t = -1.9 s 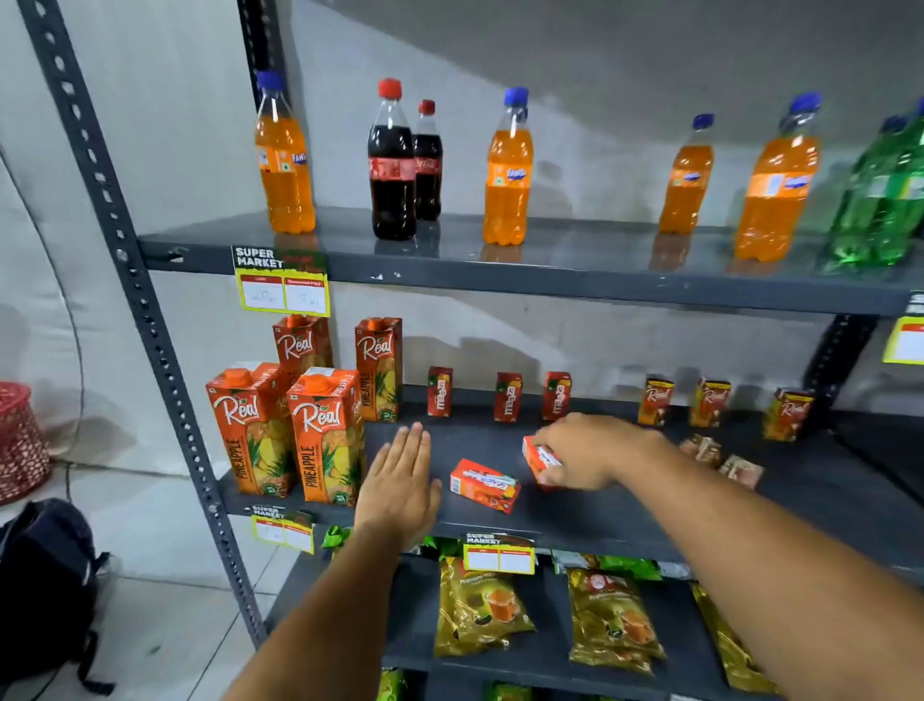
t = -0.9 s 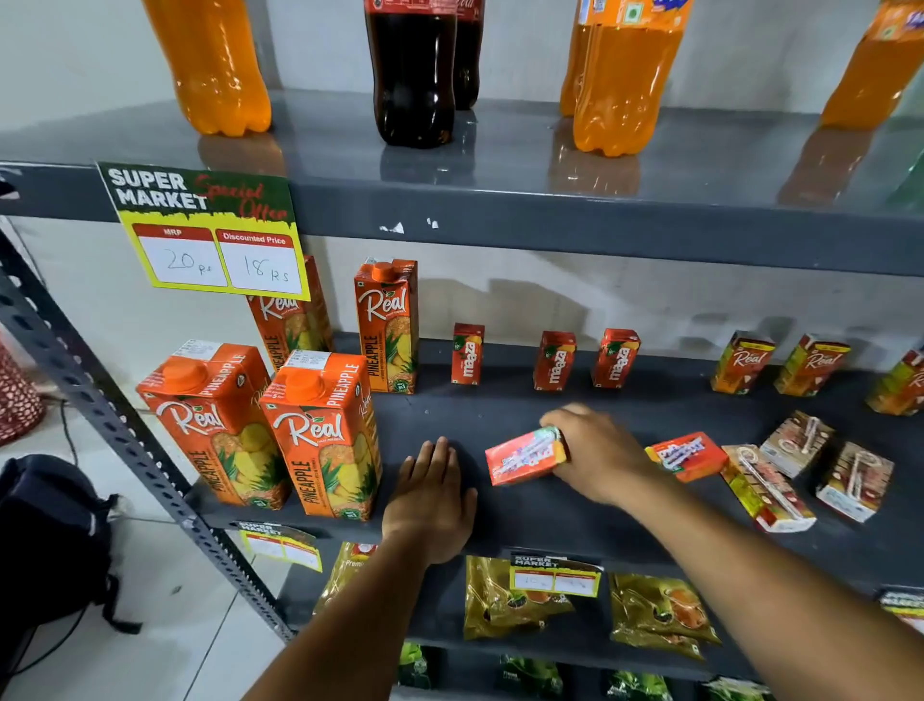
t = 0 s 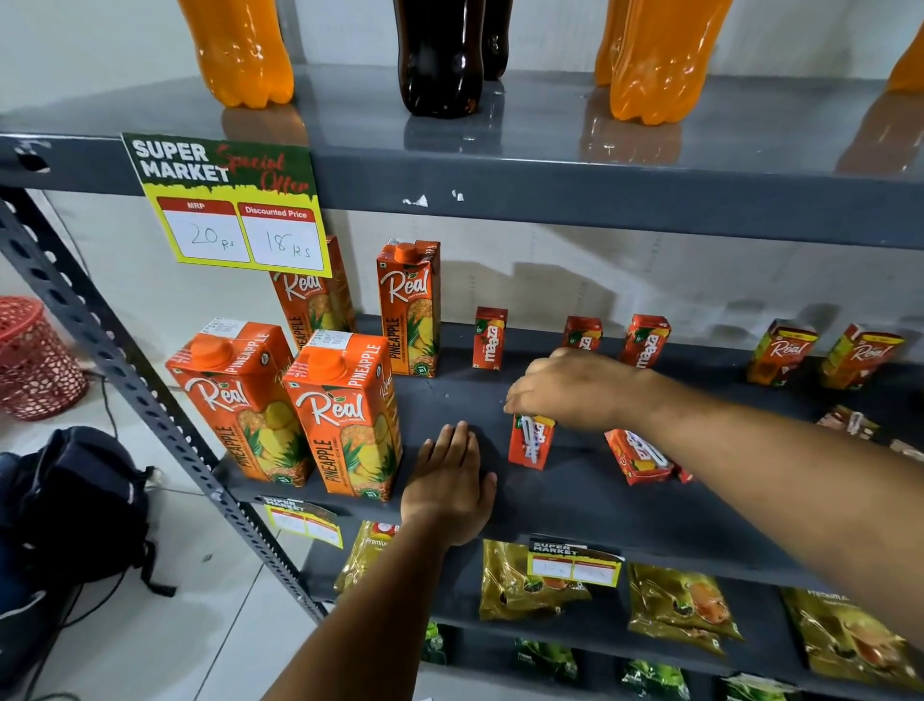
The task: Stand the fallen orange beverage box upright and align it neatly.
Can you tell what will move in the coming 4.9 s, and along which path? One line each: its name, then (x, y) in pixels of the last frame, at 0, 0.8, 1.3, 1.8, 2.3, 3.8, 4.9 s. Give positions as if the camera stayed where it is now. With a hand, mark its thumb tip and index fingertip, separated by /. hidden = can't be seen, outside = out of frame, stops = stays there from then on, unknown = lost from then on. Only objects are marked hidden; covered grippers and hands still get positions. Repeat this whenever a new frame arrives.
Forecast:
small orange Maaza juice box: (637, 454) (637, 454) (634, 429) (630, 435) stops
small orange Maaza juice box: (683, 471) (683, 471) (683, 471) (683, 471) (683, 471) (715, 455) (700, 439)
right hand: (543, 413)/(503, 400) (606, 403)/(646, 403) (630, 460)/(653, 428) unknown

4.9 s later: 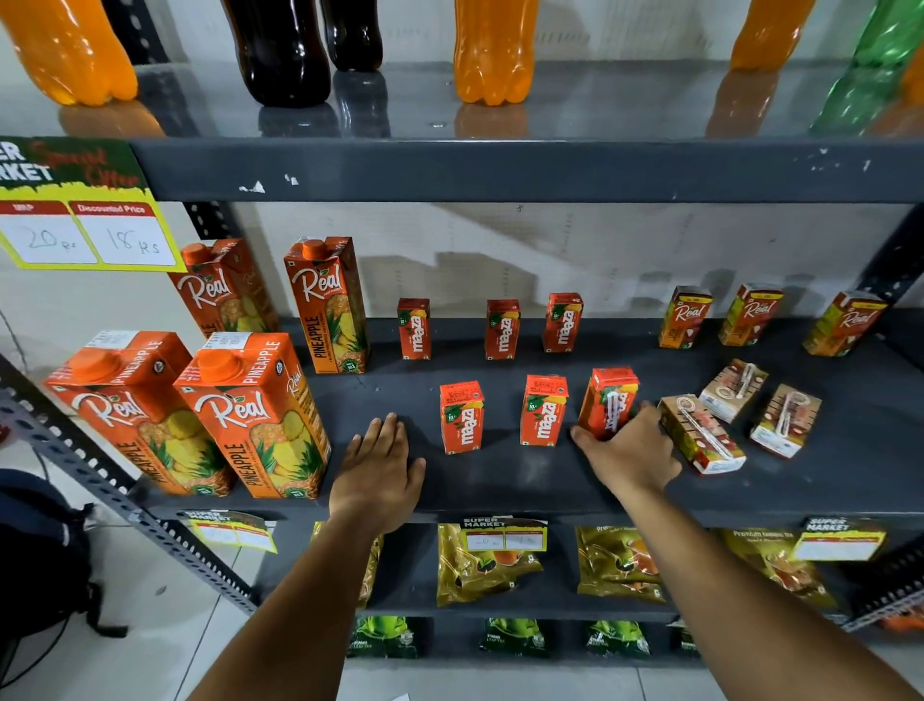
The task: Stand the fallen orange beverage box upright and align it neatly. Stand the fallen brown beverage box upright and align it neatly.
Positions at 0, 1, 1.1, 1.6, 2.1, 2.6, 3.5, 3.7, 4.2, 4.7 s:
small brown Real juice box: (785, 419) (785, 419) (785, 419) (785, 419) (785, 419) (808, 431) (910, 400) outside outside outside
left hand: (418, 453)/(397, 415) (419, 454)/(398, 416) (419, 454)/(398, 416) (406, 454)/(392, 434) (692, 485)/(655, 450) (684, 470)/(645, 432) stops
right hand: (575, 429)/(636, 411) (615, 395)/(579, 389) (623, 388)/(569, 380) (732, 385)/(715, 357) (829, 416)/(803, 390) (807, 427)/(752, 405) (834, 375)/(855, 358) (867, 391)/(848, 364) (904, 383)/(835, 359) (762, 386)/(746, 357)

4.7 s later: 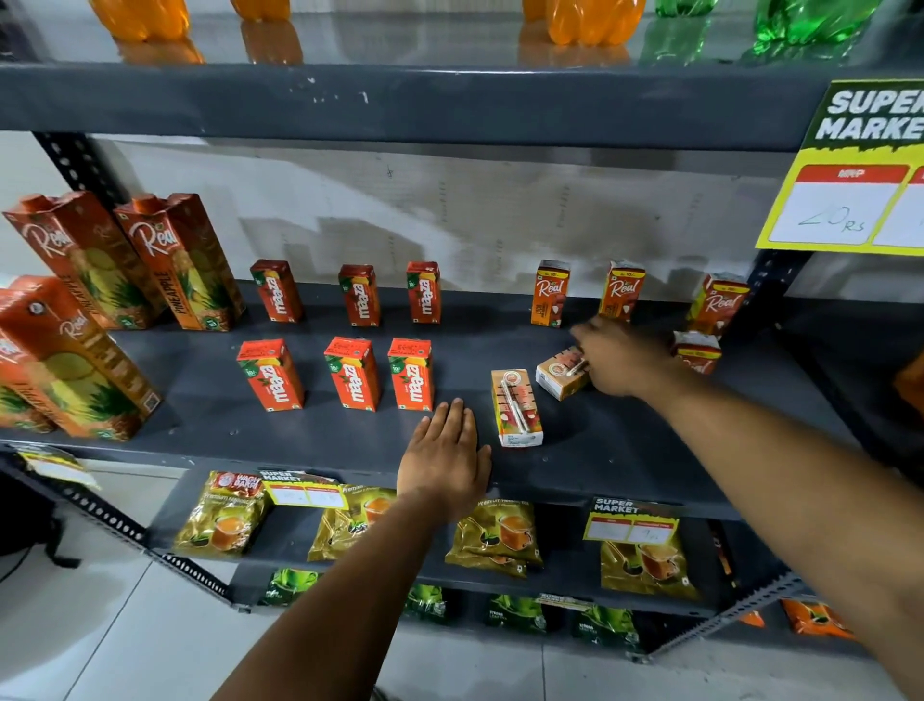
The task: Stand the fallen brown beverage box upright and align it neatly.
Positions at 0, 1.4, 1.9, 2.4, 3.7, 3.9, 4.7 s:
small brown Real juice box: (567, 370) (597, 358) (592, 359) (602, 361) (610, 356) stops
small brown Real juice box: (515, 408) (515, 408) (515, 408) (515, 408) (535, 370) stops
right hand: (588, 364)/(583, 335) (561, 384)/(613, 368) (581, 358)/(611, 344) (601, 351)/(585, 336) (545, 393)/(547, 353) (566, 345)/(535, 332) (545, 353)/(518, 326)

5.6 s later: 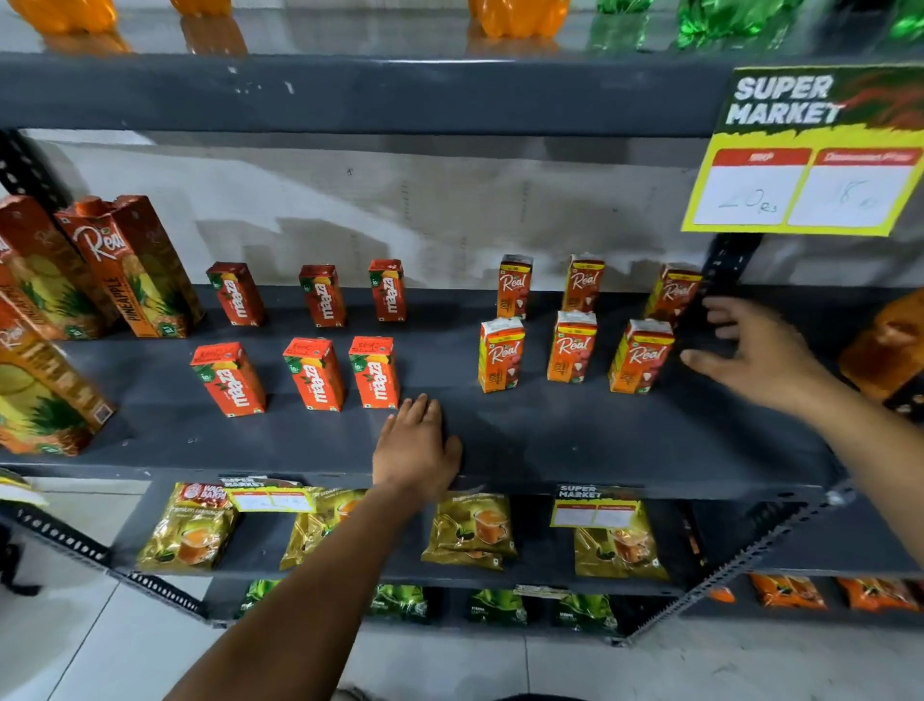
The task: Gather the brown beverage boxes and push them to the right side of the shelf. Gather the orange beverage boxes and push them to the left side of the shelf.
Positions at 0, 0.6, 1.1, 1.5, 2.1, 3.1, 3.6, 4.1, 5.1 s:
small orange Maaza juice box: (228, 379) (228, 379) (228, 379) (228, 379) (228, 379) (228, 379) (228, 379) (228, 379) (277, 374)
small brown Real juice box: (641, 356) (642, 353) (608, 347) (621, 357) (667, 411) (671, 429) stops
small brown Real juice box: (572, 347) (572, 347) (569, 344) (581, 356) (624, 412) (628, 429) stops
small brown Real juice box: (501, 354) (508, 348) (529, 345) (540, 356) (573, 405) (580, 422) (579, 423) stops
left hand: (458, 431)/(436, 397) (519, 386)/(511, 354) (551, 385)/(539, 349) (565, 392)/(546, 363) (605, 454)/(571, 408) (615, 468)/(575, 416) (607, 486)/(575, 392) (427, 500)/(375, 431) (284, 410)/(288, 379)
right hand: (683, 365)/(701, 310) (624, 388)/(632, 353) (575, 390)/(588, 348) (584, 403)/(593, 363) (628, 458)/(631, 413) (637, 475)/(640, 429) (647, 486)/(673, 376) (616, 555)/(616, 513) (340, 411)/(343, 377)

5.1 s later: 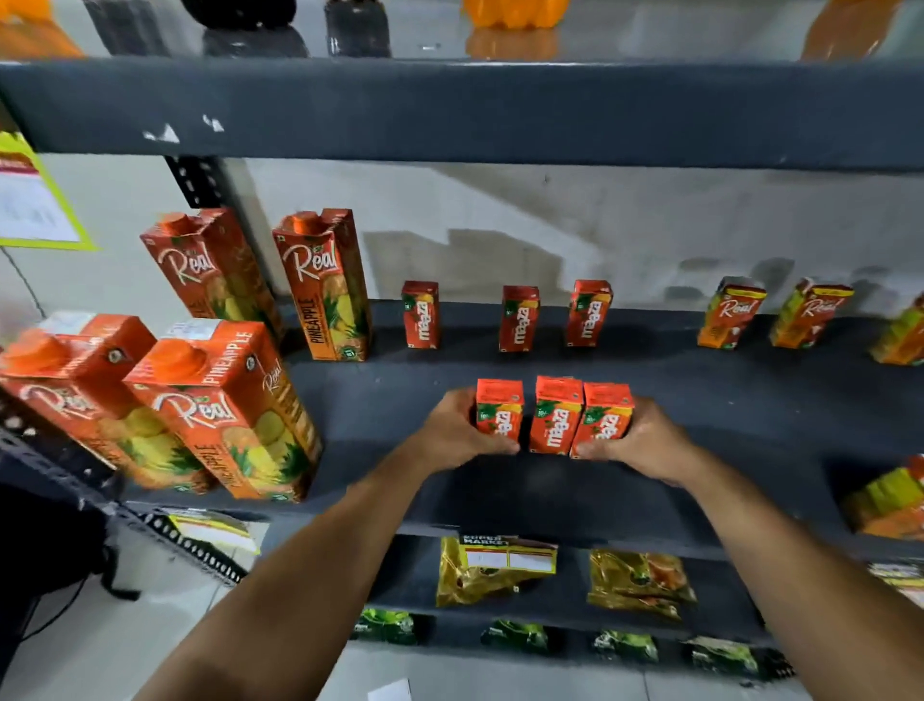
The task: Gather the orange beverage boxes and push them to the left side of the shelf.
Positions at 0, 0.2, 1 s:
small orange Maaza juice box: (498, 412) (511, 412) (497, 467)
small orange Maaza juice box: (556, 415) (557, 414) (547, 474)
small orange Maaza juice box: (603, 419) (603, 420) (601, 475)
left hand: (511, 453)/(507, 416) (526, 453)/(518, 417) (521, 519)/(518, 471)
right hand: (580, 459)/(582, 419) (578, 458)/(579, 419) (558, 524)/(568, 477)

